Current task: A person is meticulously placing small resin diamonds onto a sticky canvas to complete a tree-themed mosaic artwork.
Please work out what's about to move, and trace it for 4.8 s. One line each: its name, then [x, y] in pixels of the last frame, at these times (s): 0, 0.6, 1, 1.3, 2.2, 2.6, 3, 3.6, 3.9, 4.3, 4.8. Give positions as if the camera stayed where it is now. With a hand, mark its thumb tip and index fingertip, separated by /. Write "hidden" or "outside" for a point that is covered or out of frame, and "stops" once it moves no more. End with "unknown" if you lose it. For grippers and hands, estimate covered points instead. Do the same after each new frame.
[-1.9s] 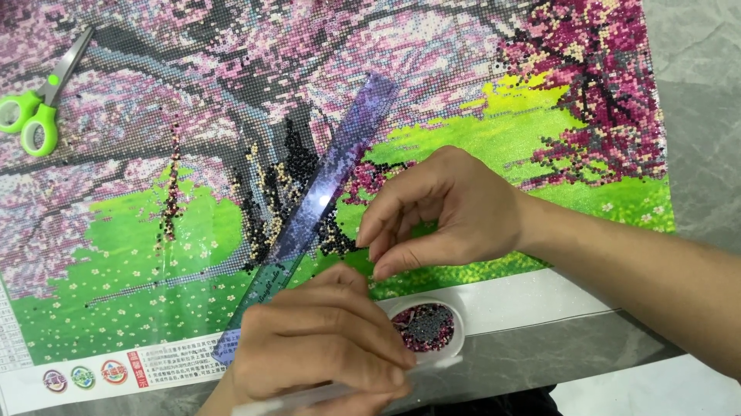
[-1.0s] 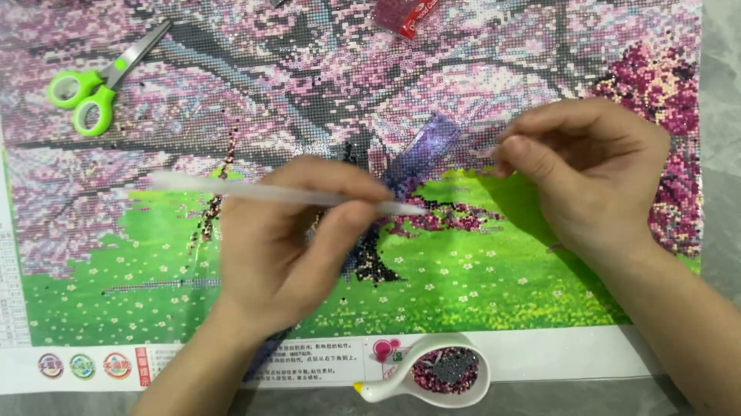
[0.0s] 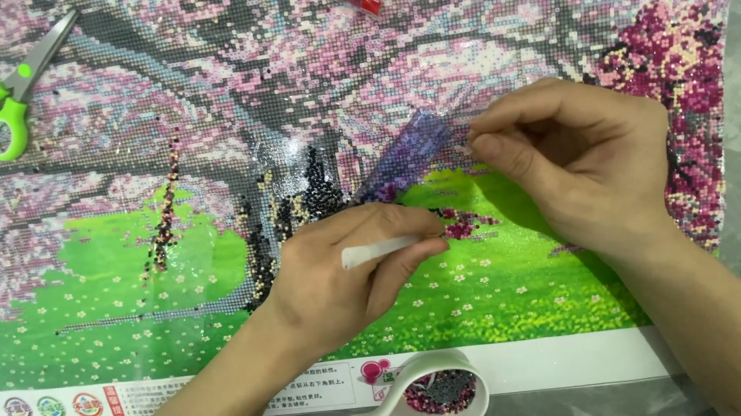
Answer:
translucent white diamond applicator pen: [391, 245] [345, 226] [342, 323] [428, 232] [421, 236] [422, 222] [418, 210] [411, 205] [414, 211] [426, 222] [428, 217]
left hand: [440, 244]/[435, 226] [410, 231]/[409, 220] [464, 292]/[455, 263] [480, 238]/[472, 221] [475, 230]/[470, 216] [468, 228]/[463, 211] [467, 224]/[457, 211] [465, 218]/[452, 210] [467, 223]/[457, 210] [474, 230]/[468, 213] [476, 228]/[464, 217]
right hand: [476, 141]/[480, 124] [495, 143]/[465, 165] [538, 124]/[489, 161] [529, 121]/[484, 153] [525, 124]/[484, 162] [504, 196]/[482, 225] [514, 197]/[471, 222] [514, 195]/[470, 220] [515, 199]/[475, 222] [512, 195]/[480, 223] [520, 184]/[488, 218]

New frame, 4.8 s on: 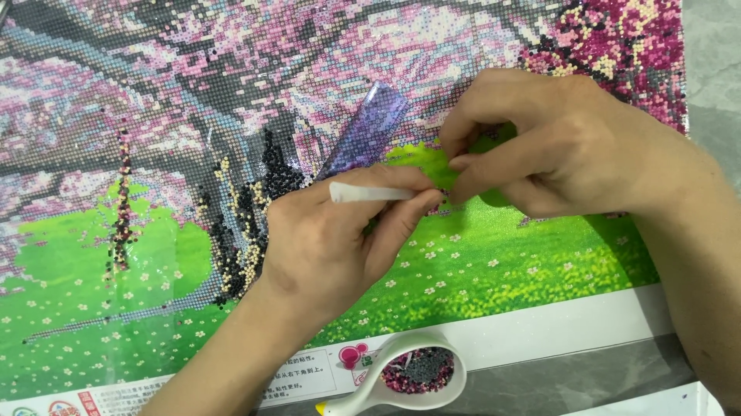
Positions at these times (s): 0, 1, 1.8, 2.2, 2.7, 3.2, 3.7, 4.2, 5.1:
translucent white diamond applicator pen: [384, 193] [351, 167] [275, 336] [318, 350] [309, 379] outside outside outside [25, 324]
left hand: [433, 201]/[421, 191] [414, 180]/[407, 179] [404, 366]/[416, 312] [455, 377]/[453, 346] [441, 400]/[450, 357] unknown
right hand: [479, 155]/[449, 192] [466, 166]/[428, 196] [513, 301]/[484, 212] [515, 326]/[484, 240] [512, 313]/[486, 236] [469, 286]/[465, 235] [427, 355]/[399, 334] [399, 323]/[375, 323] [505, 189]/[482, 190]

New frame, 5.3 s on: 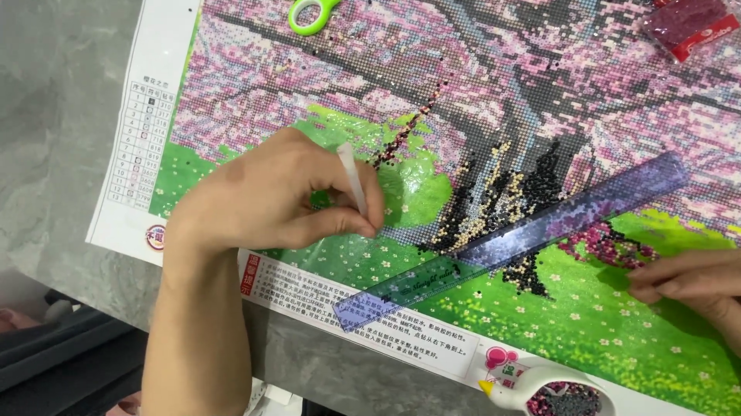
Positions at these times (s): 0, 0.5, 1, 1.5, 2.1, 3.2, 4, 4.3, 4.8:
translucent white diamond applicator pen: [359, 191] [362, 200] [355, 199] [359, 201] [355, 200] [528, 351] outside [561, 359] [572, 341]
left hand: [376, 234]/[374, 230] [378, 243]/[373, 241] [380, 245]/[378, 241] [377, 245]/[376, 241] [378, 245]/[379, 239] [632, 370]/[651, 369] [688, 391]/[699, 397] [658, 388]/[670, 386] [640, 374]/[653, 389]
right hand: [689, 294]/[657, 283] [678, 292]/[650, 283] [660, 290]/[644, 282] [652, 295]/[644, 281] [648, 296]/[637, 278] [623, 347]/[625, 320] [628, 349]/[635, 332] [647, 363]/[637, 341] [658, 400]/[632, 373]

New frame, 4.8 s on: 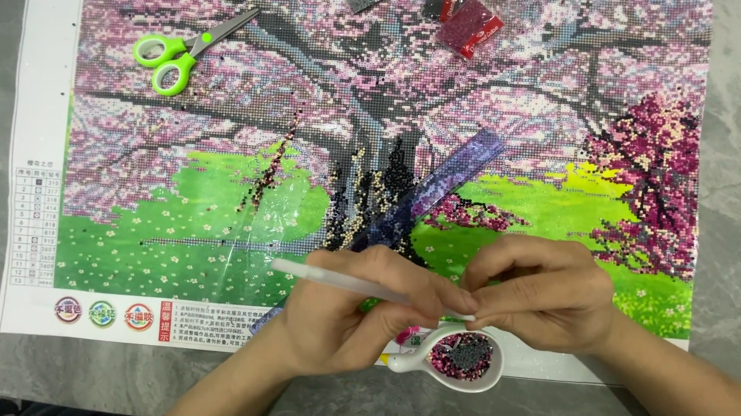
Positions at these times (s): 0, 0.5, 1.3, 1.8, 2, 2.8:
translucent white diamond applicator pen: [373, 290] [378, 279] [394, 255] [496, 182] [486, 185] [494, 191]
left hand: [420, 300]/[434, 309] [421, 300]/[435, 308] [445, 280]/[460, 277] [516, 202]/[524, 184] [511, 201]/[513, 187] [510, 204]/[515, 194]
right hand: [478, 322]/[463, 307] [475, 332]/[460, 312] [583, 161]/[571, 160] [563, 131]/[577, 111] [544, 143]/[549, 127] [530, 150]/[538, 128]

